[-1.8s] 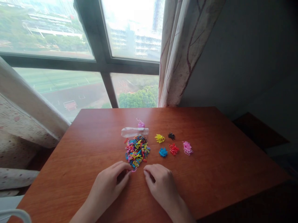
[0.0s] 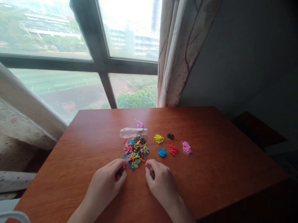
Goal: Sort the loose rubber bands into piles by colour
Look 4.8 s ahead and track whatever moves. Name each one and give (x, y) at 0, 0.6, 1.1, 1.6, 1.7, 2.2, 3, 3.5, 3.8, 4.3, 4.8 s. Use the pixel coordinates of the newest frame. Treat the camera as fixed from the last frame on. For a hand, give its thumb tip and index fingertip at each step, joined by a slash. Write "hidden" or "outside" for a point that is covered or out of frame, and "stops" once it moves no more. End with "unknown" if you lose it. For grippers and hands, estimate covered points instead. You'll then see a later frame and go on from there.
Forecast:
red rubber band: (144, 161) (144, 161) (144, 162) (173, 152) hidden hidden hidden hidden hidden hidden hidden
blue rubber band: hidden hidden hidden hidden hidden hidden hidden hidden (135, 170) (146, 157) (161, 150)
left hand: (123, 169)/(128, 169) (125, 172)/(129, 172) (128, 171)/(131, 172) (128, 171)/(131, 173) (128, 171)/(131, 172) (128, 172)/(130, 173) (132, 173)/(129, 176) (129, 171)/(131, 172) (131, 173)/(133, 174) (140, 161)/(143, 161) (159, 151)/(161, 152)
right hand: (150, 170)/(146, 169) (149, 163)/(147, 166) (150, 164)/(148, 167) (176, 153)/(175, 156) (179, 153)/(178, 155) (178, 152)/(178, 155) (149, 166)/(146, 169) (146, 170)/(143, 173) (145, 170)/(142, 172) (146, 171)/(143, 175) (147, 172)/(144, 174)

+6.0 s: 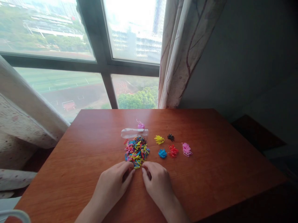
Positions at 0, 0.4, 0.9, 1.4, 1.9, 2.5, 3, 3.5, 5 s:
yellow rubber band: (137, 167) (137, 170) (137, 170) (152, 152) (160, 141) hidden hidden hidden hidden
blue rubber band: hidden hidden hidden hidden hidden (137, 167) (136, 166) (134, 166) (162, 153)
left hand: (133, 171)/(133, 172) (132, 171)/(132, 174) (132, 171)/(131, 175) (131, 172)/(132, 175) (131, 172)/(133, 175) (132, 172)/(132, 175) (132, 171)/(132, 173) (130, 169)/(132, 167) (160, 153)/(161, 154)
right hand: (147, 170)/(142, 169) (145, 170)/(141, 170) (143, 171)/(141, 175) (156, 154)/(154, 156) (163, 142)/(161, 142) (148, 171)/(144, 175) stops

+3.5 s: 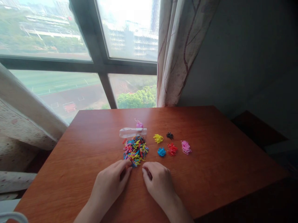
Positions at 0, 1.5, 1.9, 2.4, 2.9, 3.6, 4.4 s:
blue rubber band: (134, 165) (161, 152) (161, 160) stops
blue rubber band: hidden hidden hidden hidden (135, 166) (134, 164) (147, 162)
left hand: (130, 169)/(132, 166) (159, 152)/(160, 153) (149, 153)/(150, 155) (128, 171)/(130, 171) stops
right hand: (147, 170)/(144, 173) (149, 171)/(145, 173) (148, 171)/(145, 174) (144, 171)/(141, 172) (139, 169)/(138, 168) (138, 169)/(136, 172) (152, 165)/(149, 169)

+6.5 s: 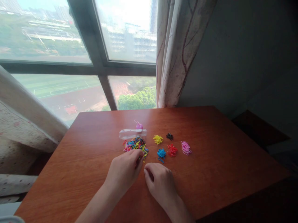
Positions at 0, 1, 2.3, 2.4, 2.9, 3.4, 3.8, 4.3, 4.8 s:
left hand: (140, 157)/(141, 159) (140, 152)/(141, 153) (126, 169)/(129, 169) (126, 168)/(128, 167) (130, 170)/(132, 165) (129, 171)/(131, 168) (131, 173)/(132, 172) (132, 174)/(135, 174) (136, 171)/(136, 170)
right hand: (149, 170)/(146, 174) (149, 171)/(146, 174) (142, 173)/(134, 169) (143, 173)/(136, 171) (147, 174)/(144, 170) (148, 173)/(145, 175) (148, 172)/(144, 173) (147, 170)/(143, 170) (147, 171)/(143, 169)

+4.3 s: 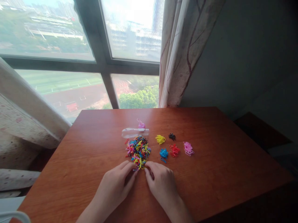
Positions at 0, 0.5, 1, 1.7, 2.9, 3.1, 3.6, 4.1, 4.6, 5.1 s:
yellow rubber band: (140, 163) (141, 164) (145, 161) (158, 138) hidden hidden hidden hidden hidden hidden
pink rubber band: hidden hidden hidden (139, 173) (138, 175) (139, 175) (142, 170) (143, 170) (143, 168) (184, 151)
blue rubber band: hidden hidden hidden (138, 173) (138, 173) (137, 175) (140, 170) (140, 170) (139, 170) (139, 167)
left hand: (135, 173)/(137, 173) (138, 171)/(138, 169) (141, 163)/(139, 167) (158, 139)/(158, 140) (132, 168)/(133, 169) (132, 169)/(134, 169) (137, 174)/(139, 169) (139, 173)/(139, 174) (138, 172)/(137, 174) (135, 171)/(137, 171)
right hand: (149, 169)/(145, 169) (149, 171)/(145, 168) (151, 170)/(145, 167) (157, 168)/(151, 165) (144, 176)/(141, 179) (144, 176)/(141, 178) (146, 173)/(143, 173) (146, 173)/(143, 173) (149, 171)/(145, 171) (188, 156)/(186, 154)

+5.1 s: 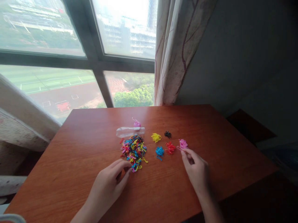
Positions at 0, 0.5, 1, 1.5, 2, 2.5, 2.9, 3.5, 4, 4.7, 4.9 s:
blue rubber band: (134, 167) (135, 166) (135, 167) (135, 167) (156, 159) (159, 154) (159, 157) hidden hidden hidden hidden
pink rubber band: (133, 170) (133, 170) (133, 170) (133, 170) (133, 170) (133, 170) (133, 170) (133, 170) (134, 170) (134, 173) (136, 177)
left hand: (130, 171)/(132, 171) (130, 171)/(133, 171) (130, 171)/(132, 171) (131, 171)/(133, 170) (151, 159)/(150, 162) (153, 153)/(154, 156) (135, 159)/(136, 160) (131, 174)/(133, 178) (130, 173)/(132, 176) (129, 176)/(132, 178) (129, 179)/(134, 180)
right hand: (183, 153)/(181, 152) (188, 147)/(187, 147) (181, 149)/(180, 149) (145, 175)/(140, 178) (146, 177)/(144, 182) (144, 177)/(142, 182) (146, 176)/(141, 180) (147, 172)/(143, 173) (147, 172)/(143, 173) (145, 176)/(140, 176) (142, 179)/(138, 178)

